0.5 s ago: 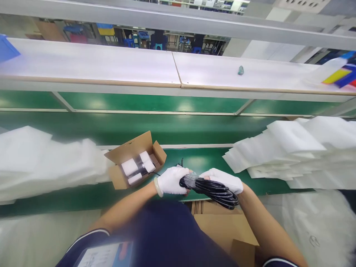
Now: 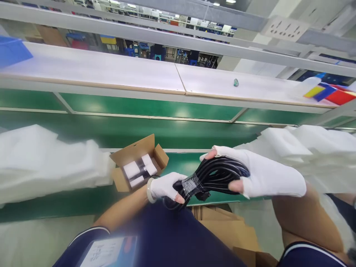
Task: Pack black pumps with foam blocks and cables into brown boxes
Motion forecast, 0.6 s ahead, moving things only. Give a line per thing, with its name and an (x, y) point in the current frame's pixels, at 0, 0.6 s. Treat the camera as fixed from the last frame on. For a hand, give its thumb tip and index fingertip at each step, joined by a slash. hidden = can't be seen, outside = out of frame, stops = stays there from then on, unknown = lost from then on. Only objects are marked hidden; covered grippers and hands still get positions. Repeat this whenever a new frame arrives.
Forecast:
coiled black cable: (203, 180) (160, 161)
left hand: (186, 204)/(194, 192) (164, 177)/(164, 176)
right hand: (228, 185)/(206, 157) (172, 145)/(169, 140)

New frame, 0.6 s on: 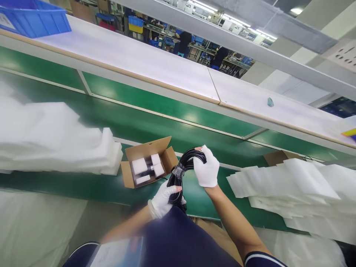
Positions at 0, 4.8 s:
coiled black cable: (181, 171) (167, 163)
right hand: (197, 156)/(193, 150) (165, 170)/(166, 166)

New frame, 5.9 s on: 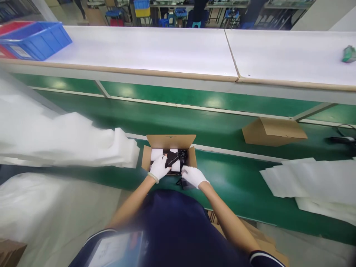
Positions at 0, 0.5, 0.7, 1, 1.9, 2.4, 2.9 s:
black power adapter with label: (186, 184) (187, 190) (200, 198) (194, 176) (199, 175) (188, 201) (199, 172)
black control box with red connector: (171, 159) (171, 162) (172, 162) (180, 163) (176, 163) (184, 153) hidden
left hand: (169, 168)/(167, 155) (168, 169)/(166, 157) (170, 171)/(171, 158) (179, 162)/(181, 149) (172, 173)/(167, 161) (193, 158)/(197, 148) (180, 158)/(184, 155)
right hand: (183, 175)/(183, 172) (190, 197)/(187, 187) (205, 199)/(193, 193) (207, 178)/(188, 176) (206, 176)/(203, 167) (193, 201)/(188, 191) (207, 169)/(203, 160)

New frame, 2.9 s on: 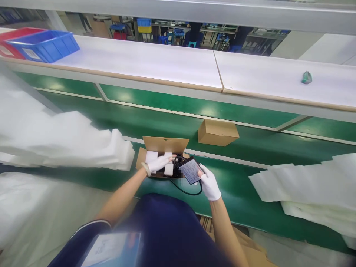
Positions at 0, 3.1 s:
black power adapter with label: (191, 171) (162, 153)
left hand: (174, 158)/(178, 156) (168, 164)/(166, 159)
right hand: (198, 169)/(195, 161) (167, 159)/(167, 154)

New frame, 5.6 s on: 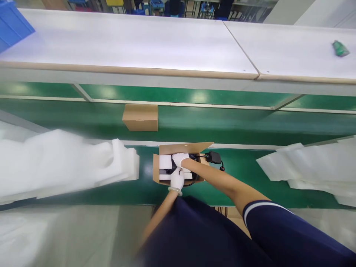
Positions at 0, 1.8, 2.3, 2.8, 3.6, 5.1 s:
black control box with red connector: (215, 157) (215, 157) (215, 157) (214, 158) (191, 167) (177, 171)
left hand: (181, 171)/(184, 169) (181, 173)/(183, 172) (178, 179)/(180, 179) (179, 177)/(179, 175) (183, 180)/(184, 177) (177, 184)/(175, 179)
right hand: (179, 165)/(178, 161) (194, 167)/(191, 167) unknown

